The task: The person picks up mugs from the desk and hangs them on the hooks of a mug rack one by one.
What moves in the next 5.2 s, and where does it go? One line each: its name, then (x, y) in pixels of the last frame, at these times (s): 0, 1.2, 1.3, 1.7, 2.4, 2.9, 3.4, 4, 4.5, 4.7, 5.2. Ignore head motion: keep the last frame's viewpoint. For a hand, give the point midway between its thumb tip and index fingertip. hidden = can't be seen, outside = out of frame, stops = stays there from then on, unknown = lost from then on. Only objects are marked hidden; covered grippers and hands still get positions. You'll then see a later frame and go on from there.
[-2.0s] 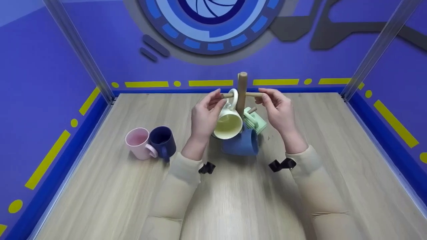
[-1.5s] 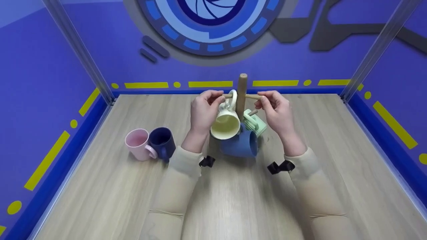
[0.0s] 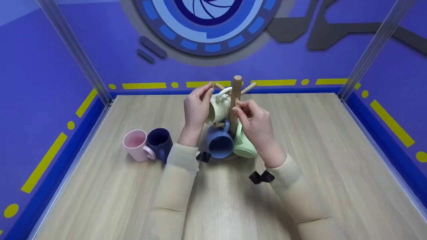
navy blue mug: (159, 143) (159, 143) (160, 142) (161, 142) (165, 143) (176, 144) (192, 157) (209, 143) (236, 129) (240, 127) (239, 122)
left hand: (215, 89) (166, 153) (167, 154) (166, 155) (161, 151) (169, 148) (186, 157) (202, 136) (226, 133) (230, 130) (228, 128)
right hand: (238, 109) (237, 109) (237, 110) (237, 110) (219, 134) (199, 150) (198, 154) (221, 139) (250, 126) (253, 120) (252, 116)

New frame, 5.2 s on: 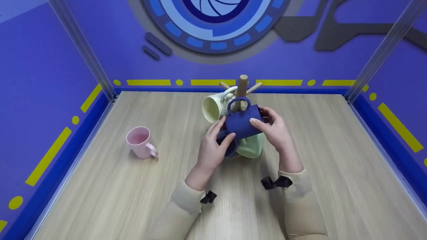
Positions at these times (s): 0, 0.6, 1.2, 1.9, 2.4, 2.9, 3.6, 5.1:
wooden mug rack: (241, 95) (241, 95) (241, 95) (241, 95) (241, 95) (239, 103) (237, 106) (234, 106)
navy blue mug: (244, 122) (243, 122) (247, 120) (214, 107) stops
left hand: (233, 127) (231, 127) (240, 111) (251, 108) (243, 108) (228, 101) (222, 93) (206, 93)
right hand: (257, 116) (257, 116) (265, 104) (259, 85) (262, 90) (261, 99) (252, 106) (236, 110)

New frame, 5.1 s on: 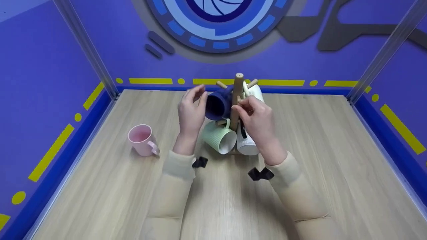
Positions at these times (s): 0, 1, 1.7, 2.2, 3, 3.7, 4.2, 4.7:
pink mug: (143, 140) (140, 135) (141, 135) (152, 136) (178, 151) (194, 150) (222, 136) (241, 124)
left hand: (208, 92) (162, 151) (154, 153) (147, 147) (173, 148) (189, 140) (207, 136) (229, 128)
right hand: (238, 109) (239, 109) (207, 133) (200, 141) (196, 150) (203, 149) (237, 133) (257, 120)

